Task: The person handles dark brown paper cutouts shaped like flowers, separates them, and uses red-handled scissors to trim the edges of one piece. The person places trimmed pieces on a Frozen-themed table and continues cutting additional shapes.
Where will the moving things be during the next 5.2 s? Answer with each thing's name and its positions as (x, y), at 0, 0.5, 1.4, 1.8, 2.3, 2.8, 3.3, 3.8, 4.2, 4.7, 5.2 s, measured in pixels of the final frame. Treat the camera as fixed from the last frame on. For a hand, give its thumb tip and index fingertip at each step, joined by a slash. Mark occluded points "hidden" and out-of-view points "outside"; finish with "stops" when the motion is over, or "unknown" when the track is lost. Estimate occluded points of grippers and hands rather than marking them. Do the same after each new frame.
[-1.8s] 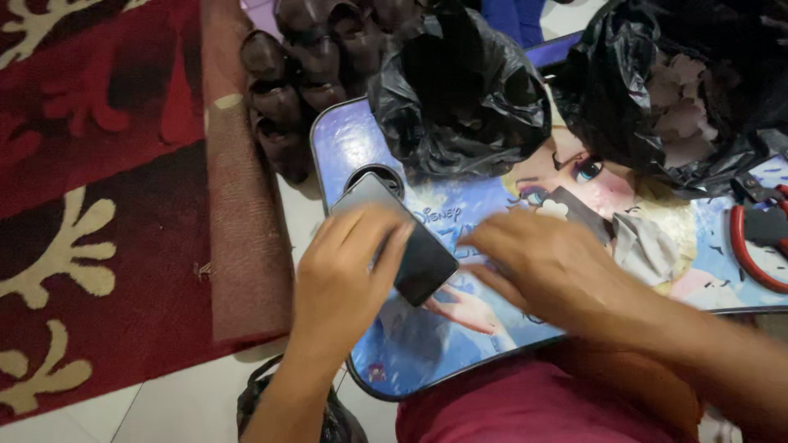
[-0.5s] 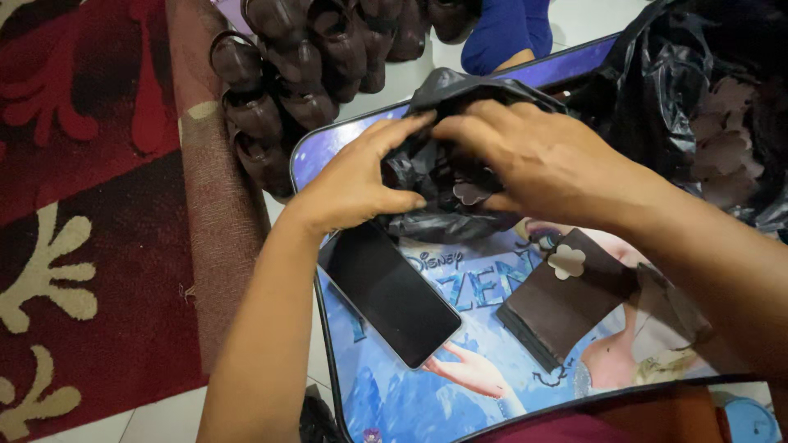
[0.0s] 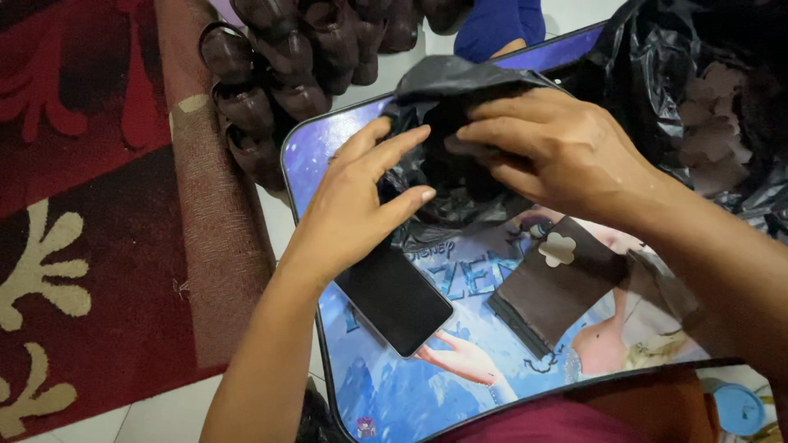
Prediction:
black plastic bag of outlined cutouts: (462, 148) (458, 179) stops
bunch of brown flower cutouts: (474, 148) (527, 226) (522, 332) (516, 330) (513, 333) (512, 330) (501, 328) (491, 314) (498, 318) (503, 325) (505, 320)
left hand: (424, 197)/(416, 129) (475, 283)/(432, 212) (523, 347)/(513, 300) (508, 340)/(508, 305) (509, 347)/(510, 309) (500, 339)/(497, 299) (507, 339)/(499, 306) (478, 327)/(489, 301) (490, 330)/(494, 299) (453, 319)/(500, 290) (467, 324)/(505, 291)
right hand: (495, 165)/(468, 128) (548, 225)/(524, 203) (550, 336)/(525, 308) (564, 326)/(535, 302) (557, 337)/(538, 305) (571, 318)/(544, 298) (546, 367)/(535, 306) (573, 365)/(575, 349) (546, 392)/(543, 373) (506, 370)/(509, 338) (539, 354)/(543, 344)

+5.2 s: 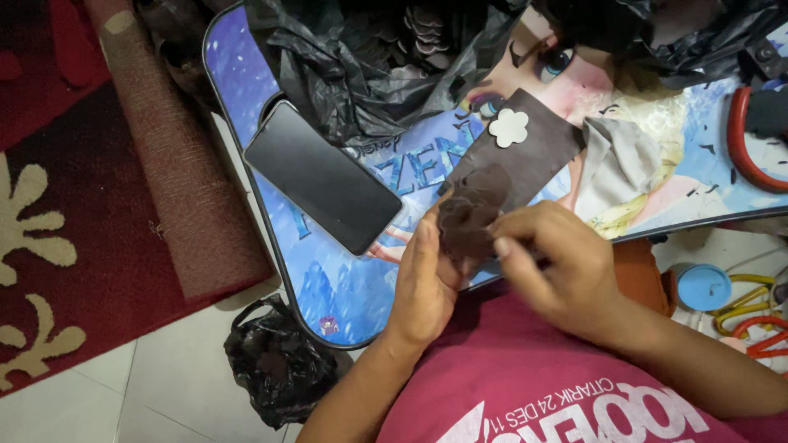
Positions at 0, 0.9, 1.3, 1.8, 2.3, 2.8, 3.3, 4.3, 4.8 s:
bunch of brown flower cutouts: (469, 217) (467, 219) (467, 218) (466, 223) (462, 244) (454, 238) (446, 238) stops
white-backed flower cutout: (508, 127) (508, 127) (508, 127) (507, 127) (544, 164) (581, 201) outside outside outside
dark grey flower cutout: (770, 111) (770, 111) (770, 111) (770, 111) (770, 111) (770, 111) (770, 111) (772, 140) (648, 240)
left hand: (425, 220)/(467, 186) (430, 220)/(458, 186) (428, 219)/(461, 185) (459, 245)/(452, 203) (449, 262)/(439, 221) (431, 257)/(406, 211) (375, 214)/(291, 164) (338, 227)/(241, 156) (579, 251)/(575, 186)
right hand: (500, 243)/(502, 232) (524, 233)/(531, 227) (530, 218)/(534, 206) (519, 165)/(526, 128) (525, 147)/(534, 127) (594, 199)/(591, 189) outside (732, 169)/(764, 167) (624, 266)/(646, 262)

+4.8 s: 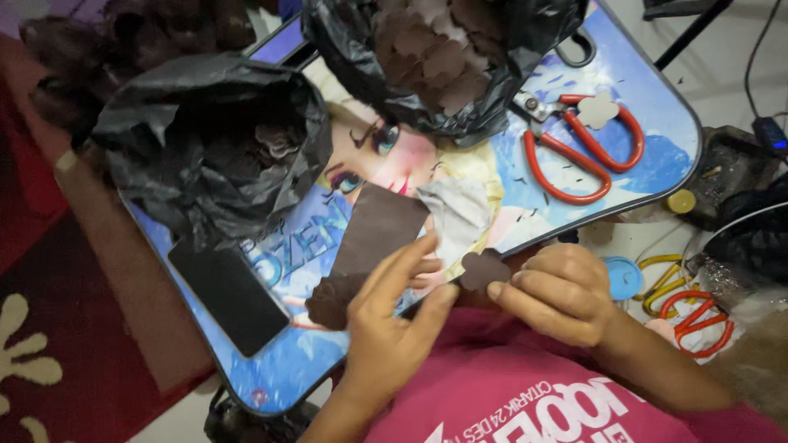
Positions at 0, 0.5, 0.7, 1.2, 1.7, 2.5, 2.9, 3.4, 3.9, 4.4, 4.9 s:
bunch of brown flower cutouts: (332, 300) (332, 300) (332, 300) (358, 292) (337, 273) (331, 290) (326, 282) (329, 273) (335, 263) (344, 253) (316, 255)
dark grey flower cutout: (484, 269) (465, 291) (478, 287) (512, 275) (547, 264) stops
brown rectangular sheets: (374, 241) (374, 241) (374, 241) (380, 244) (370, 239) (373, 235) (367, 229) (367, 229) (366, 228) (371, 217) (378, 222)
left hand: (446, 286)/(427, 234) (458, 279)/(458, 248) (414, 272)/(407, 244) (394, 295)/(325, 249) (353, 289)/(319, 234) (350, 303)/(311, 270) (328, 293)/(293, 275) (337, 295)/(308, 274) (366, 275)/(316, 247) (376, 250)/(340, 224) (295, 234)/(295, 210)
right hand: (496, 288)/(499, 285) (485, 306)/(488, 300) (497, 312)/(496, 300) (545, 297)/(531, 255) (693, 246)/(701, 232) (581, 303)/(575, 275) (567, 262)/(570, 249) (538, 299)/(537, 276) (436, 217)/(426, 180) (435, 219)/(423, 186) (441, 222)/(433, 196)

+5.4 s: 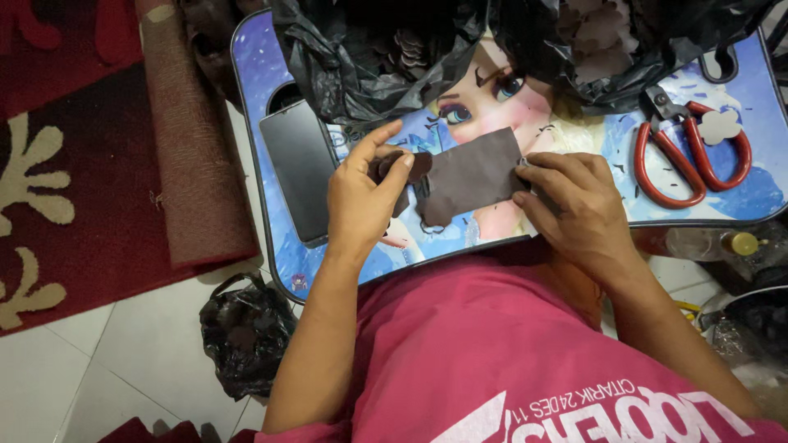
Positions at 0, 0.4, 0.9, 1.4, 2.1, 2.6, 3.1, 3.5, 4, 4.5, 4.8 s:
bunch of brown flower cutouts: (396, 175) (425, 173) (442, 189) (394, 195) stops
red-handled scissors: (667, 116) (667, 116) (667, 116) (667, 116) (663, 125) (663, 203) (668, 137) (634, 236) (614, 258) (606, 263) (601, 265)
brown flower cutout with white outline: (416, 166) (454, 172) (472, 182) (464, 191) (487, 220) (474, 194) (486, 190) (547, 179) (567, 209) (560, 215) (557, 216)
brown rectangular sheets: (468, 176) (488, 158) stops
left hand: (407, 158)/(396, 127) (443, 160)/(435, 128) (440, 160)/(435, 130) (464, 197)/(460, 168) (466, 232)/(482, 224) (474, 202)/(466, 162) (484, 192)/(476, 164) (544, 183)/(533, 150) (566, 213)/(556, 173) (560, 220)/(554, 181) (558, 220)/(552, 180)
right hand: (519, 197)/(522, 168) (485, 183)/(493, 139) (495, 180)/(489, 165) (594, 158)/(599, 137) (661, 179)/(695, 163) (683, 254)/(685, 228) (663, 202)/(648, 179) (632, 284)/(588, 258) (624, 329)/(574, 272) (625, 340)/(578, 287) (621, 338)/(572, 285)

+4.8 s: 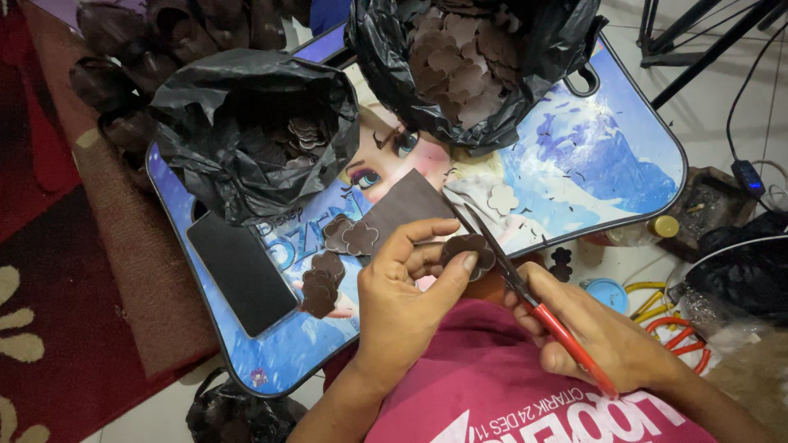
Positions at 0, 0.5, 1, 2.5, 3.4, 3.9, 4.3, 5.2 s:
brown flower cutout with white outline: (468, 256) (466, 256) (466, 255) (466, 257) (476, 260) (490, 264) (491, 269) (489, 274)
left hand: (469, 260)/(456, 223) (466, 261)/(451, 225) (465, 259)/(451, 231) (458, 258)/(444, 235) (467, 263)/(454, 241) (490, 273)/(483, 250) (480, 268)/(482, 249) (481, 269)/(469, 253)
right hand: (549, 362)/(515, 306) (550, 362)/(521, 306) (544, 362)/(514, 288) (546, 364)/(525, 302) (544, 355)/(503, 301) (556, 350)/(490, 263) (541, 340)/(491, 266) (544, 355)/(491, 265)

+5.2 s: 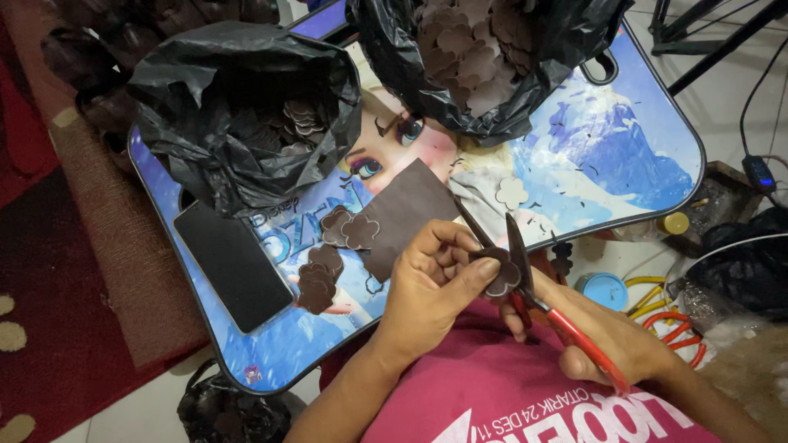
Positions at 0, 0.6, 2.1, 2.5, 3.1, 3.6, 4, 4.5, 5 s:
brown flower cutout with white outline: (496, 271) (499, 274) (499, 272) (495, 274) (480, 273) (472, 257) (482, 258) stops
left hand: (487, 266)/(475, 248) (499, 276)/(485, 254) (502, 277)/(494, 249) (496, 278)/(490, 250) (482, 274)/(475, 252) (477, 255)/(473, 229) (490, 258)/(472, 230) stops
right hand: (553, 358)/(495, 260) (568, 359)/(493, 265) (552, 358)/(508, 270) (554, 362)/(521, 295) (554, 368)/(531, 309) (543, 349)/(504, 280) (543, 350)/(507, 282) (545, 355)/(510, 269) (544, 355)/(510, 273)

